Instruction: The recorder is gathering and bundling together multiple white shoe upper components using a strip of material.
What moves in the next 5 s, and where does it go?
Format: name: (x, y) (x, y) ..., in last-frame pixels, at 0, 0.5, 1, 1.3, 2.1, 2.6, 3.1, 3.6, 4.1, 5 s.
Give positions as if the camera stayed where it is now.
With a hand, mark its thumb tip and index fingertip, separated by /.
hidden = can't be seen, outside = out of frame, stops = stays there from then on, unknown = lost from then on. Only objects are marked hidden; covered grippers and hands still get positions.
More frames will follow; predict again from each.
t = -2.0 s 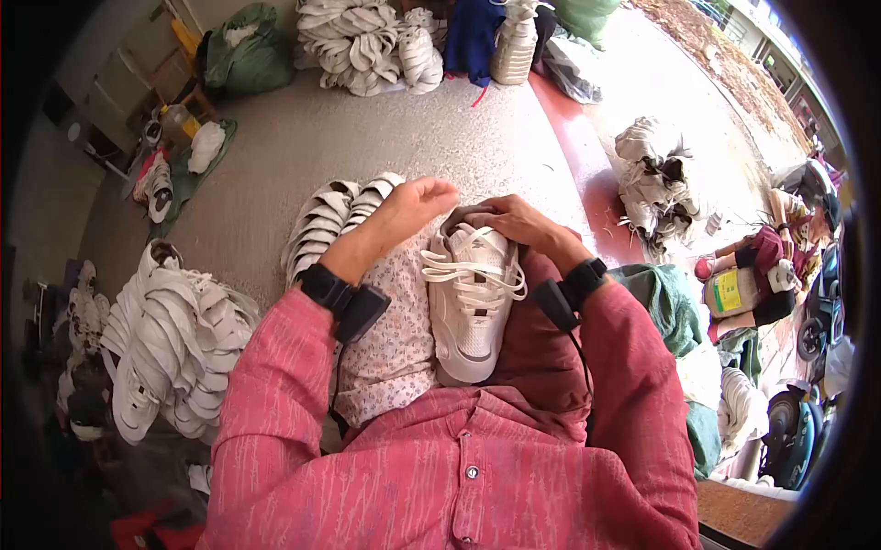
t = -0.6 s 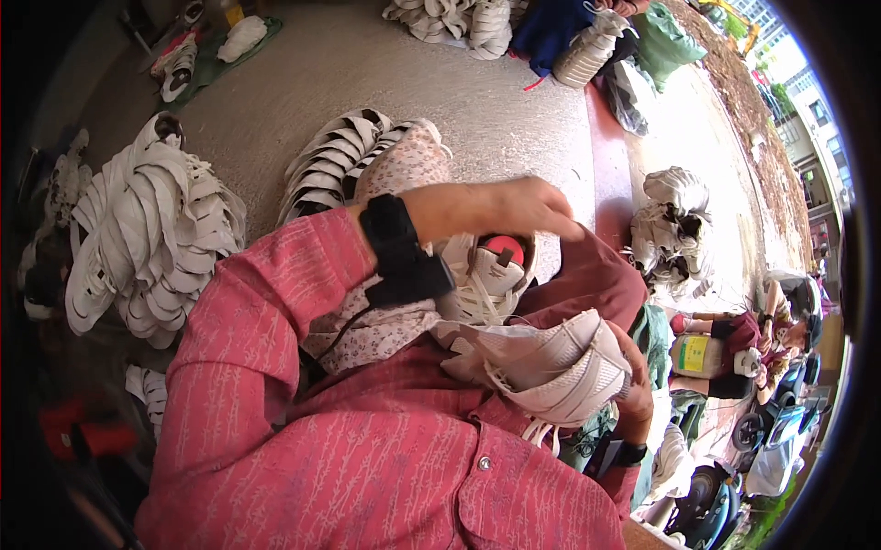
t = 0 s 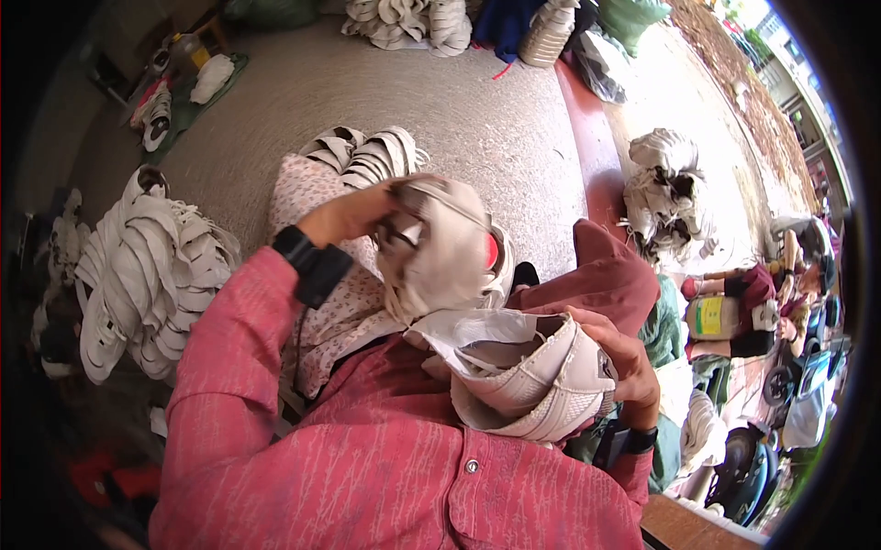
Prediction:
short stack of white laced shoe uppers: (523, 374) (504, 300) (500, 282) (527, 268) (287, 174) (216, 275) (208, 291) (211, 296) (208, 286) (171, 298)
left hand: (426, 202)/(447, 189) (487, 239)/(480, 217) (443, 293)/(462, 274) (475, 297)/(486, 239) (195, 191)/(243, 158) (161, 285)/(155, 253) (147, 273)/(171, 258) (158, 300)/(182, 288) (161, 273)/(182, 274) (127, 289)/(146, 288)
right hand: (598, 408)/(583, 329) (577, 299)/(569, 275) (551, 309)/(568, 259) (608, 283)/(612, 263) (432, 5)/(397, 13) (750, 299)/(731, 283) (732, 324)/(717, 317) (656, 304)/(646, 297) (679, 335)/(669, 336) (612, 345)/(601, 345)

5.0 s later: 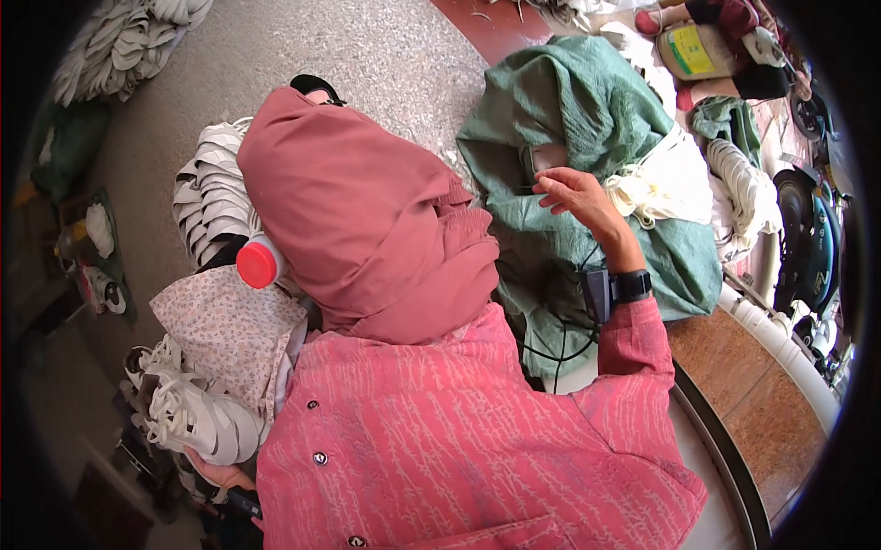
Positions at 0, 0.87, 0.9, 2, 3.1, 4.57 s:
short stack of white laced shoe uppers: (204, 417) (216, 412) (215, 413) (230, 360) hidden (250, 257)
long nested row of white shoe uppers: (218, 192) (218, 192) (218, 192) (218, 192) (233, 186) (227, 158)
left hand: (185, 446)/(191, 427) (196, 442)/(197, 423) (198, 440)/(198, 422) (225, 365)/(228, 351) (265, 215)/(280, 210) (244, 276)/(251, 259)
right hand: (546, 180)/(537, 178) (468, 197)/(460, 183) (465, 192)/(457, 175) (261, 122)/(287, 104) (286, 126)/(312, 120) (285, 122)/(312, 116)

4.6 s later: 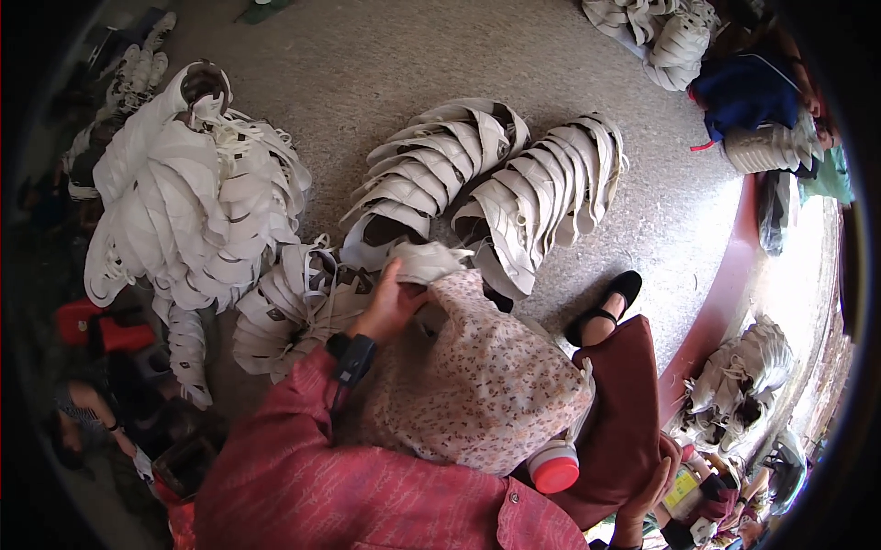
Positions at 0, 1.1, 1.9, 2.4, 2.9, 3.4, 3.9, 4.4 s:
short stack of white laced shoe uppers: (427, 264) (388, 187) (383, 204) stops
long white fabric strip: hidden hidden (328, 288) (334, 301) outside outside (603, 448) (537, 301)
left hand: (395, 258)/(418, 256) (434, 197)/(422, 206) (337, 320)/(325, 314) (333, 289)/(340, 297) outside outside/(212, 527) (220, 304)/(226, 318) (393, 238)/(394, 251)
right hand: (671, 460)/(660, 439) (668, 461)/(657, 440) (678, 456)/(670, 433) (671, 449)/(665, 431) outside unknown

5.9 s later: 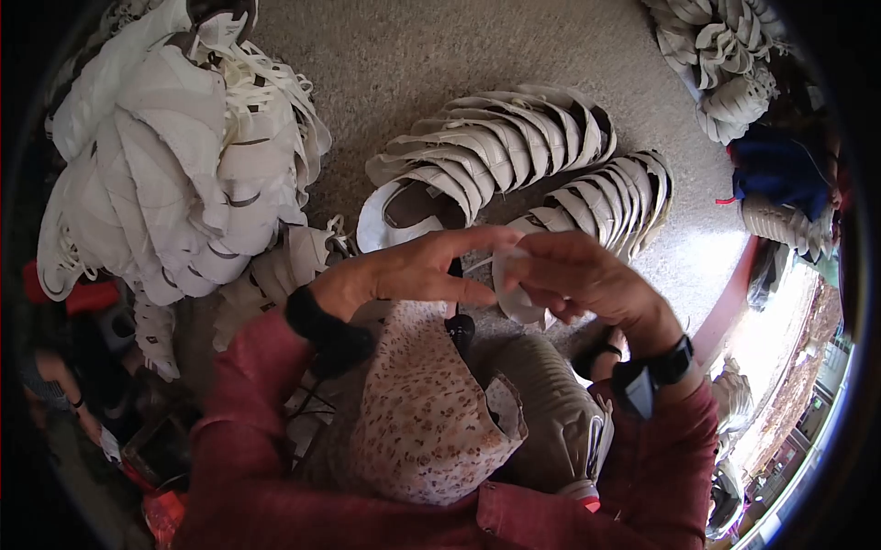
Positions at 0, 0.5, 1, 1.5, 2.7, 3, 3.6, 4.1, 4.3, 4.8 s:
short stack of white laced shoe uppers: (420, 192) (420, 192) (420, 192) (422, 190) (410, 221) (415, 222) (414, 221) (420, 216) (420, 212) (383, 212)
long white fabric strip: (496, 261) (199, 224) (387, 175) (442, 265) (457, 269) (464, 270) (464, 272) (491, 186) (507, 173) (524, 124)
right hand: (517, 264)/(518, 288) (500, 204)/(488, 192) (472, 196)/(477, 167) (475, 161)/(497, 129) (468, 213)/(466, 208) (471, 214)/(469, 213) (469, 218)/(465, 213) (507, 178)/(502, 183) (539, 156)/(534, 163) (525, 128)/(512, 131)

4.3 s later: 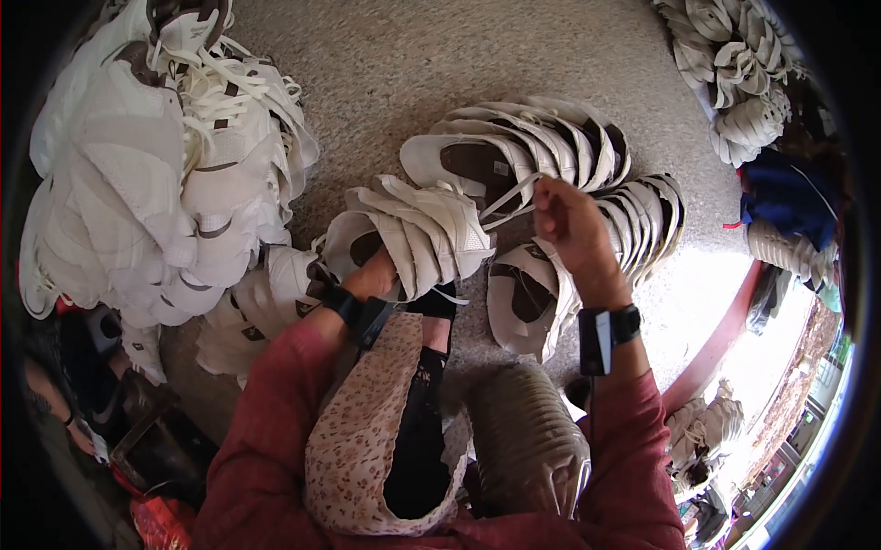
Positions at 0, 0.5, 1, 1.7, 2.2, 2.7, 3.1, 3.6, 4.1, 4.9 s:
short stack of white laced shoe uppers: (413, 236) (381, 236) stops
nested row of white shoe uppers: (523, 148) (523, 148) (535, 154) (514, 167) (495, 193) (483, 199) (482, 199) (474, 203) (476, 203) (493, 180)
long white fabric strip: (512, 199) (535, 146) (466, 140) hidden hidden hidden hidden hidden hidden hidden
left hand: (416, 252)/(424, 229) (519, 197)/(524, 187) (489, 168)/(498, 164) (495, 171)/(507, 167) (475, 201)/(489, 192) (478, 212)/(494, 203) (481, 209)/(497, 202) (486, 203)/(503, 196) (486, 210)/(505, 203) (464, 195)/(488, 191)
right hand: (549, 182)/(543, 190) (538, 154)/(522, 155) (632, 153)/(638, 161) (601, 192)/(594, 177) (576, 201)/(560, 194) (544, 206)/(534, 190) (525, 197)/(517, 177) (518, 221)/(510, 188) (520, 217)/(516, 184) (550, 189)/(548, 178)

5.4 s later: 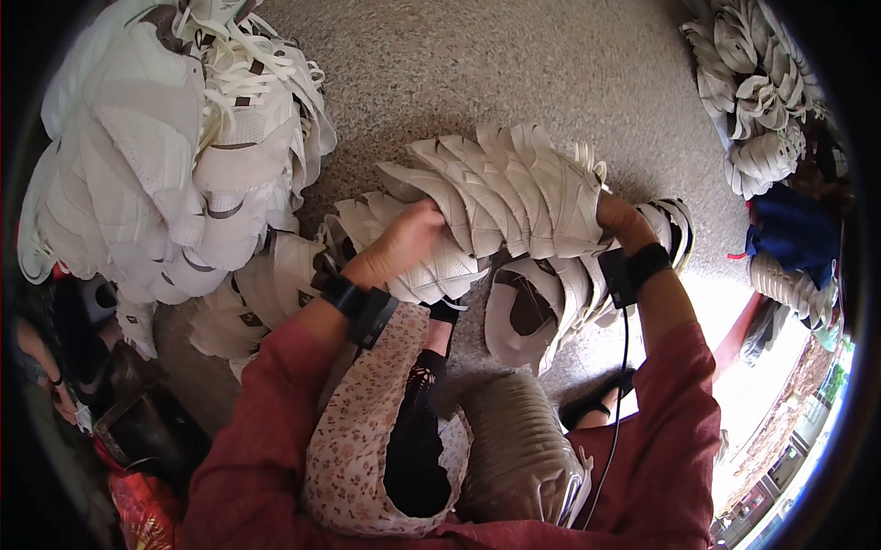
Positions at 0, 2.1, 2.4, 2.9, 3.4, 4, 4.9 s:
nested row of white shoe uppers: (507, 192) (469, 166) (479, 172) stops
long nested row of white shoe uppers: (571, 285) (571, 285) (571, 285) (591, 274) (553, 315) (552, 294) (621, 282)
long white fabric strip: hidden (612, 183) (609, 170) (569, 156) (620, 215) (616, 204) (586, 171)
left hand: (444, 212)/(465, 195) (558, 219)/(571, 191) (562, 177)/(554, 186) (572, 156)/(568, 179) (617, 213)/(612, 210) (613, 205)/(615, 199) (594, 183)/(592, 187)
right hand: (559, 203)/(544, 194) (671, 158)/(669, 164) (720, 190)/(706, 189) (641, 236)/(666, 200) (582, 268)/(611, 221) (471, 398)/(473, 394) (645, 339)/(645, 327)

